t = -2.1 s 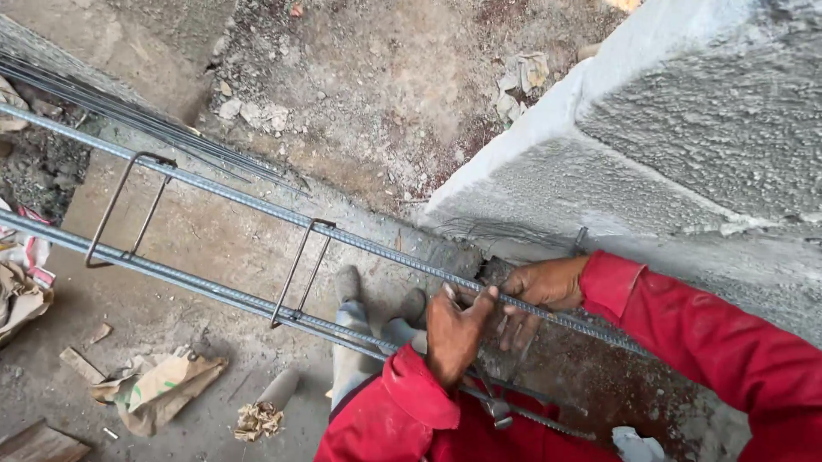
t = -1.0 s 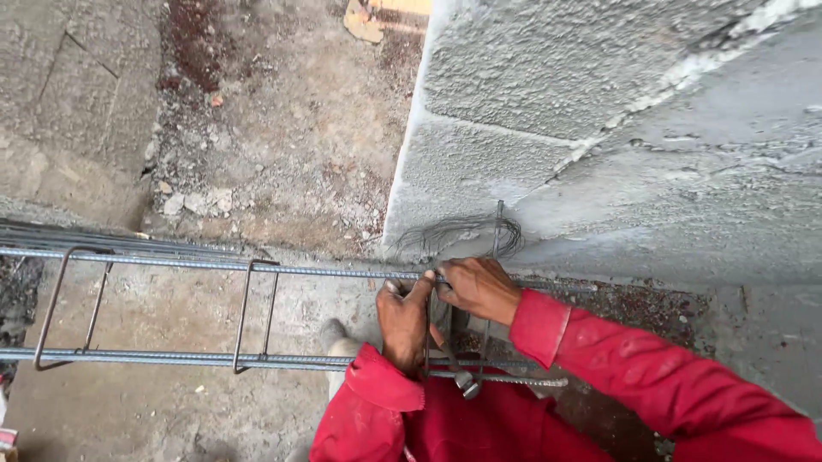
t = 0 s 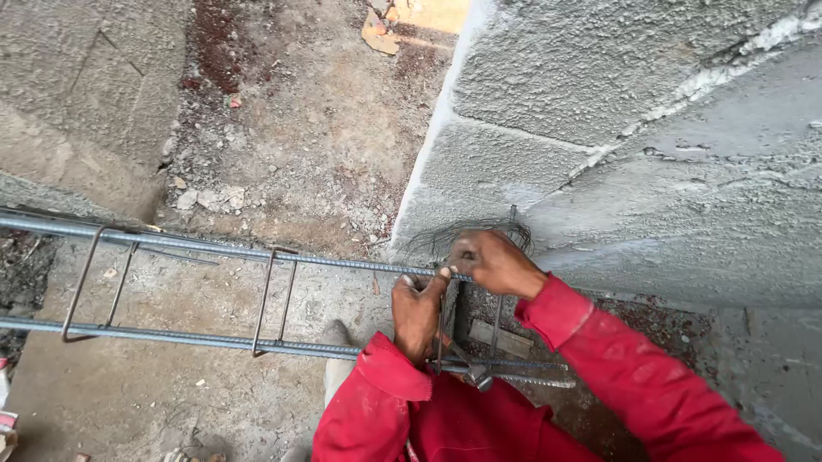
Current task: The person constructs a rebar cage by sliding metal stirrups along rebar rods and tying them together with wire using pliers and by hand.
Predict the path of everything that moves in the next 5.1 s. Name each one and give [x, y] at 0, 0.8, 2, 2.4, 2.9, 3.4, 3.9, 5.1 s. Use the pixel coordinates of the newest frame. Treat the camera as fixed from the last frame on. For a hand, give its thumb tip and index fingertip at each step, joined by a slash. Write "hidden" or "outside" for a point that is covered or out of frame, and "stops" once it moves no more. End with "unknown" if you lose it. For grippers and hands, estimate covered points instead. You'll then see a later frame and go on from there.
orange-handled pliers: [467, 366] [467, 366] [467, 366] [418, 361] [405, 299] [424, 316] [503, 327] [513, 280]
thin tie wire: [448, 267] [469, 280] [406, 256] [420, 253] [435, 249] [421, 208] hidden [454, 187]
left hand: [443, 269]/[435, 283] [457, 283]/[452, 282] [395, 263]/[401, 250] [398, 254]/[397, 251] [435, 248]/[434, 245] [424, 230]/[425, 229] [412, 260]/[416, 256] [407, 268]/[410, 264]
right hand: [451, 267]/[452, 263] [476, 293]/[479, 288] [419, 269]/[439, 261] [418, 394]/[435, 389] [441, 377]/[453, 387] [497, 379]/[513, 362] [528, 381]/[530, 336] [493, 270]/[434, 244]

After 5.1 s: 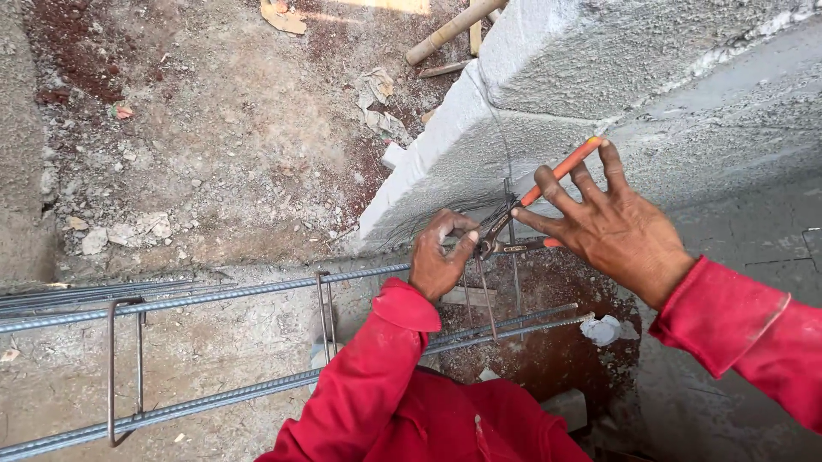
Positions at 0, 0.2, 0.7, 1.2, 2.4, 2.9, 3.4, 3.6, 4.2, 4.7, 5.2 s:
orange-handled pliers: [527, 218] [526, 214] [589, 249] [620, 247] [616, 211] [581, 187] [569, 158] [633, 180] [458, 311] [227, 437] [216, 406]
thin tie wire: [501, 148] [505, 140] [699, 133] hidden hidden [728, 145] hidden hidden hidden hidden hidden
left hand: [473, 236]/[475, 231] [475, 237]/[477, 231] [598, 267]/[586, 219] [592, 260]/[590, 235] [626, 203]/[617, 185] [597, 197]/[585, 177] [608, 176]/[587, 161] [622, 194]/[621, 168] [477, 401]/[392, 371] [237, 427]/[206, 388] [233, 384]/[213, 372]
right hand: [586, 213]/[511, 206] [558, 225]/[507, 204] [599, 259]/[586, 200] [732, 224]/[673, 186] [710, 148]/[683, 132] [659, 133]/[631, 119] [682, 149]/[688, 108] [712, 246]/[757, 196] [472, 365]/[454, 336] [454, 283]/[463, 271] [444, 277]/[450, 270]

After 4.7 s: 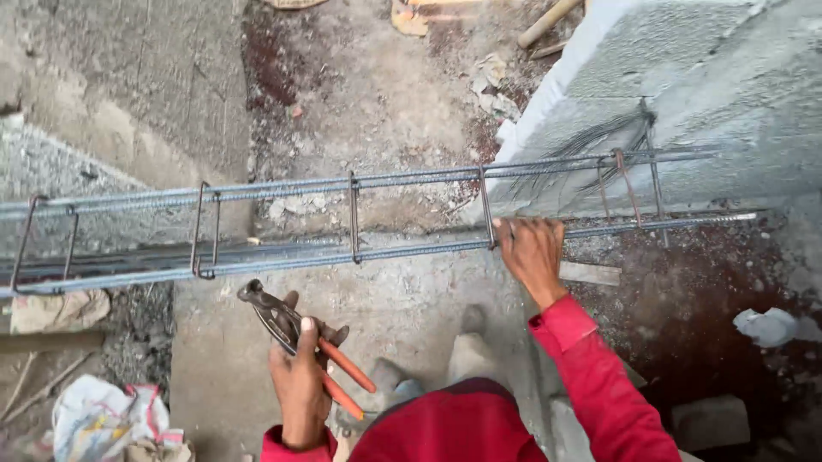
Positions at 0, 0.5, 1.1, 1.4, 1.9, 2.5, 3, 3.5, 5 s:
orange-handled pliers: [303, 343] [298, 313] [274, 316] [191, 331] [133, 316] [144, 302] [175, 298] [179, 297] [167, 295]
rectangular metal stirrup: [204, 231] [204, 231] [204, 231] [204, 231] [204, 231] [235, 218] [247, 234] [245, 241] [289, 231]
left hand: [306, 322]/[288, 297] [305, 291]/[293, 285] [278, 290]/[276, 285] [206, 302]/[204, 294] [154, 293]/[156, 288] [170, 285]/[169, 275] [221, 278]/[208, 268] [225, 283]/[217, 275] [208, 297]/[209, 281]
right hand: [493, 230]/[503, 221] [485, 228]/[493, 224] [372, 267]/[377, 253] [387, 274]/[385, 261] [329, 266]/[332, 233] [280, 272]/[288, 259] [273, 230]/[290, 250] [260, 241]/[290, 249] [293, 269]/[303, 253]

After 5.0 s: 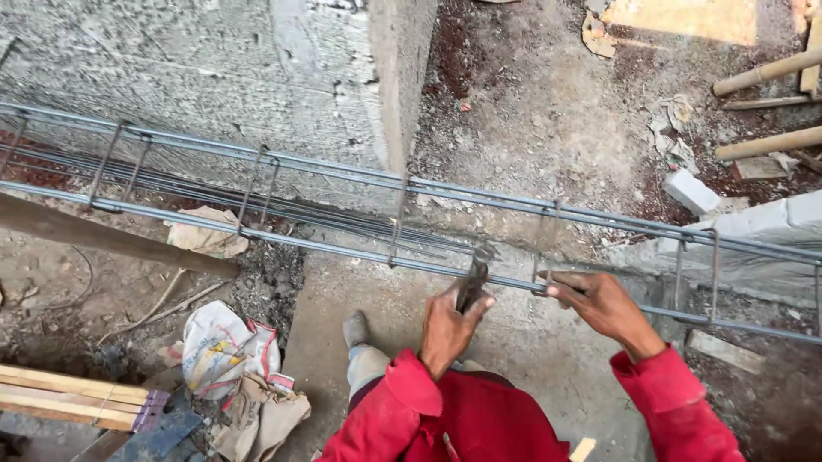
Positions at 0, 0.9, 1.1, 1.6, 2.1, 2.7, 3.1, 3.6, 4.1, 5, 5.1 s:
orange-handled pliers: [470, 290] [323, 274] [334, 278] [443, 325] [534, 349] [500, 262] [491, 278] stops
thin tie wire: hidden hidden hidden hidden [296, 305] [355, 223] [394, 199] [434, 175] [437, 176] [450, 182] [449, 180]
rectangular metal stirrup: [546, 248] [469, 226] [582, 236] stops
left hand: [487, 298]/[479, 279] [335, 267]/[336, 264] [342, 273]/[350, 265] [398, 333]/[408, 292] [288, 276]/[305, 252] [347, 225]/[351, 216] [388, 219]/[387, 220] [416, 211]/[418, 192] [427, 217]/[429, 199] [443, 201]/[432, 206] [443, 201]/[433, 207]
right hand: [551, 290]/[551, 273] [458, 275]/[465, 262] [437, 279]/[453, 243] [416, 345]/[415, 331] [502, 357]/[523, 314] [490, 275]/[514, 254] [522, 270]/[531, 248] [449, 175]/[451, 175] [457, 147]/[461, 165] [467, 171]/[467, 175] [469, 174]/[470, 178]

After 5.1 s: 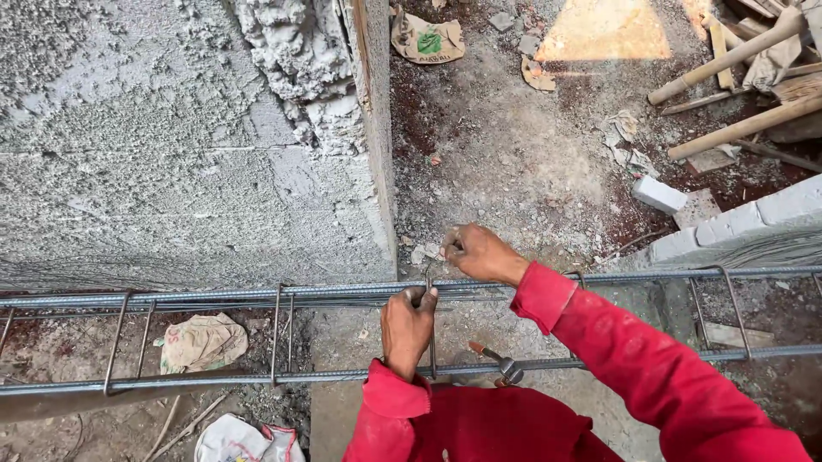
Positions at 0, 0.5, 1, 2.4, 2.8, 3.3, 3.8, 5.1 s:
orange-handled pliers: [498, 363] [498, 363] [498, 363] [498, 363] [498, 363] [498, 363] [498, 363] [576, 388]
thin tie wire: [434, 267] [436, 288] [446, 275] [438, 270] [442, 273] [436, 251] [428, 243] [410, 265]
left hand: [434, 291]/[425, 295] [436, 291]/[427, 296] [451, 295]/[440, 295] [443, 289]/[438, 291] [442, 292]/[438, 296] [426, 259]/[418, 253] [452, 213]/[461, 204] [411, 255]/[407, 246]
right hand: [451, 257]/[452, 259] [469, 330]/[456, 298] [467, 276]/[459, 274] [447, 269]/[444, 265] [448, 263]/[451, 259] [446, 268]/[436, 263] [431, 278]/[430, 269] [563, 397]/[546, 373]

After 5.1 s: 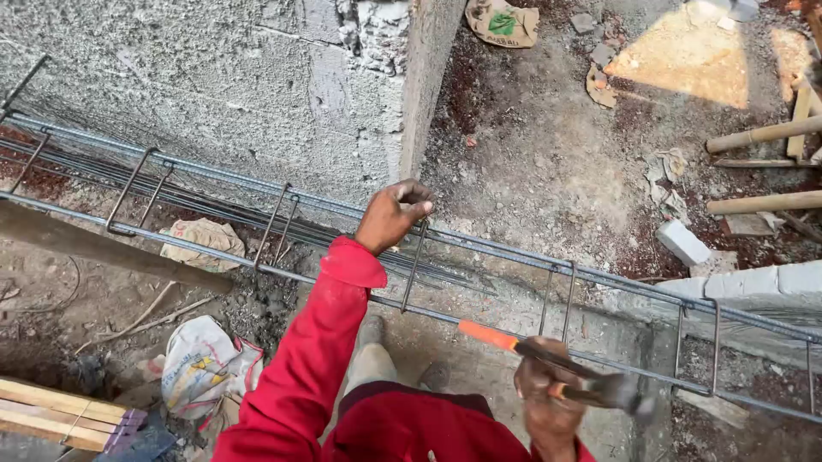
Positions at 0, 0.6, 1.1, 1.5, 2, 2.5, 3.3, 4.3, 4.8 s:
orange-handled pliers: [559, 367] [589, 282] [505, 198] [484, 183] [491, 190] [463, 178] [464, 173] [453, 185] [451, 169]
thin tie wire: [425, 218] [436, 239] [435, 222] [437, 204] hidden hidden [533, 100] [503, 100] hidden
left hand: [429, 208]/[427, 199] [440, 235]/[441, 227] [433, 219]/[436, 213] [437, 220]/[438, 216] [451, 224]/[445, 212] [482, 200]/[474, 185] [482, 200]/[483, 194] [476, 202]/[479, 190] [477, 187]/[487, 182]
right hand: [544, 370]/[533, 346] [590, 318]/[574, 267] [534, 202]/[471, 192] [495, 174]/[447, 195] [492, 183]/[469, 178] [476, 147]/[488, 109] [482, 93]/[466, 96] [460, 90]/[466, 99] [491, 108]/[552, 78]

